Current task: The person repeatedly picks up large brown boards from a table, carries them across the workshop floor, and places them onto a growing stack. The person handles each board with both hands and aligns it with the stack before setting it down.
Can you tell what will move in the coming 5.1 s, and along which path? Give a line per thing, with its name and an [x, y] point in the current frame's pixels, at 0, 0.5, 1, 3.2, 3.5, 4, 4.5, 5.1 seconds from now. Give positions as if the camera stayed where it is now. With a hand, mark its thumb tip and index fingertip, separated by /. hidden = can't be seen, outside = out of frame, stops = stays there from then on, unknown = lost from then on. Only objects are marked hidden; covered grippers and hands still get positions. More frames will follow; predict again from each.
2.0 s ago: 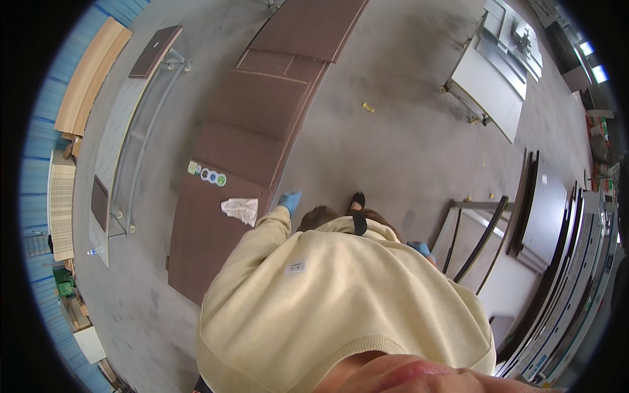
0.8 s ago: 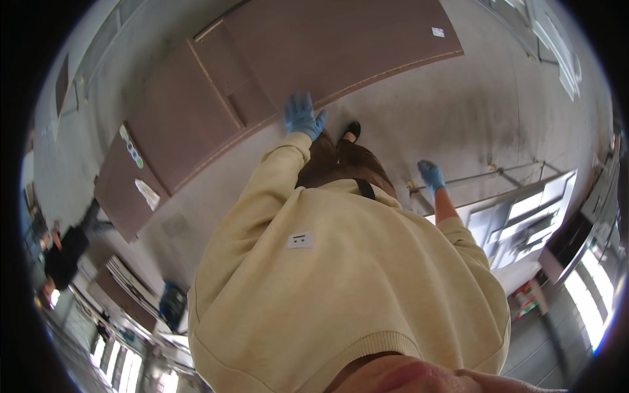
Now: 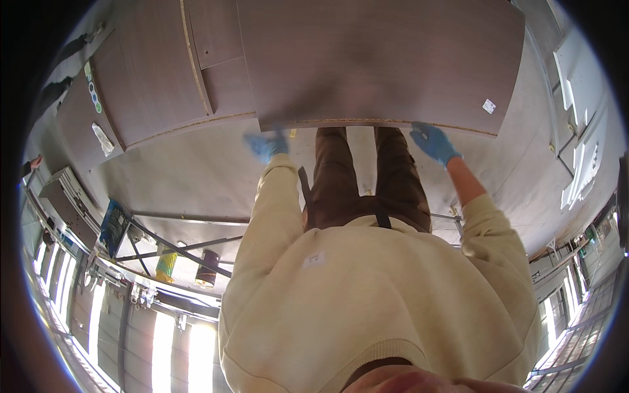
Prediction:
large brown grooved board: [378, 57] [382, 22] [367, 18] outside [350, 0] [484, 314] [406, 203] [391, 216]
left hand: [275, 124]/[248, 131] [312, 124]/[327, 119] [312, 124]/[328, 114] [271, 58]/[307, 36] [297, 58]/[327, 57] [286, 313]/[335, 227] [353, 252]/[364, 232] [347, 254]/[356, 237]
right hand: [413, 132]/[415, 123] outside outside unknown

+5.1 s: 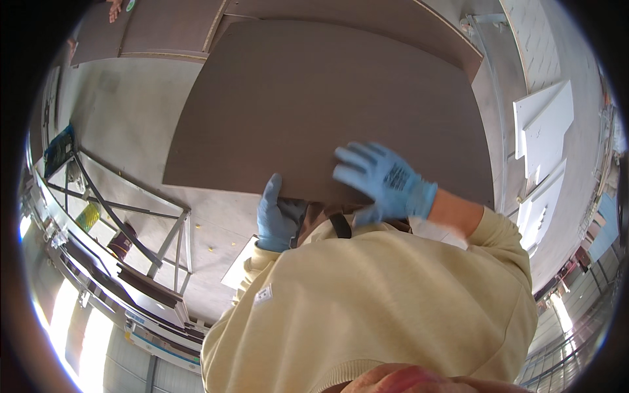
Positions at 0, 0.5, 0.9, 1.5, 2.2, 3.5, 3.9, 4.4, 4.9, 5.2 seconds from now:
large brown grooved board: [339, 106] [337, 57] outside outside outside [49, 123] hidden hidden hidden hidden
left hand: [274, 178]/[289, 168] [241, 111]/[285, 95] [200, 68]/[211, 67] [218, 37]/[240, 35] [186, 37]/[211, 24] [82, 181]/[94, 155] [67, 178]/[72, 161] [48, 185]/[53, 171] [38, 165]/[44, 154] [36, 155]/[41, 145]
right hand: [359, 206]/[348, 165] [429, 128]/[421, 87] [456, 1]/outside [499, 2]/[521, 1] unknown

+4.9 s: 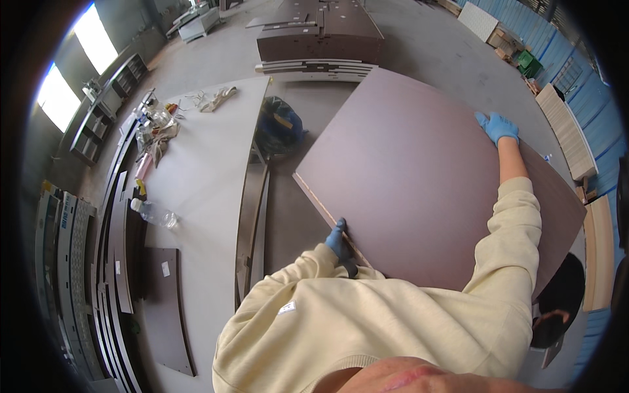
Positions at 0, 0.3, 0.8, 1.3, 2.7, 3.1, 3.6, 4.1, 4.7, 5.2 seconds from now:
large brown grooved board: [428, 182] [406, 119] [413, 74] [409, 48] [409, 28] [385, 22] [365, 22] [342, 23] [298, 30] [275, 39]
left hand: [344, 217]/[355, 229] [336, 150]/[347, 165] [368, 77]/[373, 95] [372, 55]/[380, 65] [385, 29]/[388, 34] [362, 23]/[366, 31] [339, 23]/[344, 29] [314, 23]/[318, 30] [270, 32]/[274, 37] [249, 39]/[252, 44]
right hand: [479, 114]/[491, 120] [446, 66]/[461, 71] [464, 51]/[478, 58] [447, 33]/[457, 40] [443, 19]/[451, 25] [423, 13]/[431, 18] [404, 13]/[413, 19] [387, 14]/[396, 20] [339, 20]/[346, 25] [311, 35]/[315, 41]

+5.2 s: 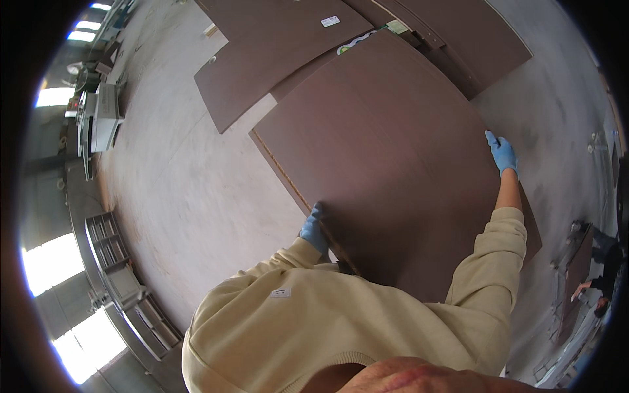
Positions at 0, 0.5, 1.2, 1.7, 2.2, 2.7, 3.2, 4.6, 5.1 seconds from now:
large brown grooved board: [393, 167] [354, 160] [346, 122] [336, 100] [342, 98] [347, 104] [349, 93] [329, 51] [341, 60]
left hand: [318, 204]/[336, 207] [288, 195]/[303, 201] [280, 155]/[295, 164] [273, 133]/[289, 143] [258, 126]/[264, 129] [207, 68]/[210, 68] [209, 58]/[215, 57] [236, 43]/[240, 53] [241, 51]/[243, 52]
right hand: [488, 132]/[494, 145] [463, 141]/[471, 153] [451, 110]/[472, 121] [453, 177]/[471, 189] [421, 227]/[430, 238] [421, 213]/[427, 223] [426, 199]/[428, 207] [428, 153]/[430, 168] [430, 165]/[432, 177]

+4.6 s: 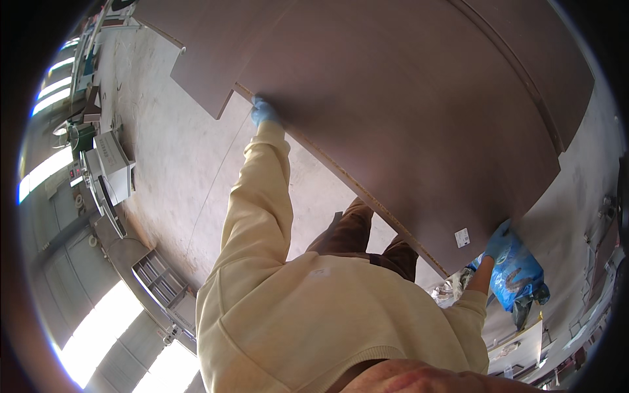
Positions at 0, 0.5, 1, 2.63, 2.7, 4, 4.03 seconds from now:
large brown grooved board: [403, 98] [411, 101] [418, 104] [433, 110] [433, 109] [459, 131] [459, 131]
left hand: [254, 94]/[264, 101] [262, 96]/[263, 94] [258, 95]/[258, 101] [492, 201]/[505, 177] [494, 201]/[506, 175] unknown
right hand: [509, 220]/[506, 223] [506, 219]/[505, 224] [504, 215]/[499, 219] [498, 218]/[499, 214] [497, 221]/[497, 216] [432, 261]/[453, 262] [431, 261]/[454, 261]

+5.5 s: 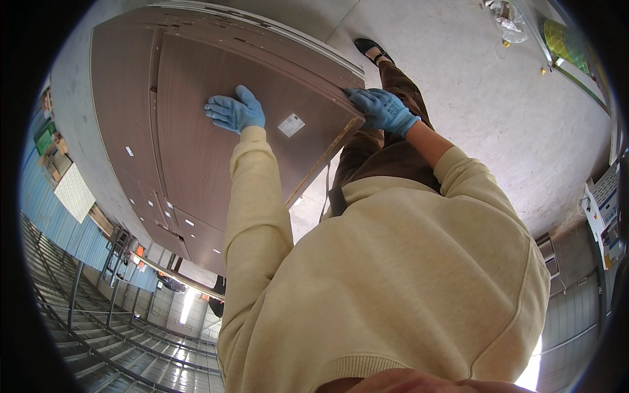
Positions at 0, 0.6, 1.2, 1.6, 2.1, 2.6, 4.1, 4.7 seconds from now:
right hand: [360, 121]/[350, 96] [369, 117]/[367, 99] [376, 111]/[373, 97] [353, 96]/[347, 75] [373, 112]/[358, 91] [370, 109]/[355, 91] [365, 102]/[354, 85] [364, 105]/[354, 89]

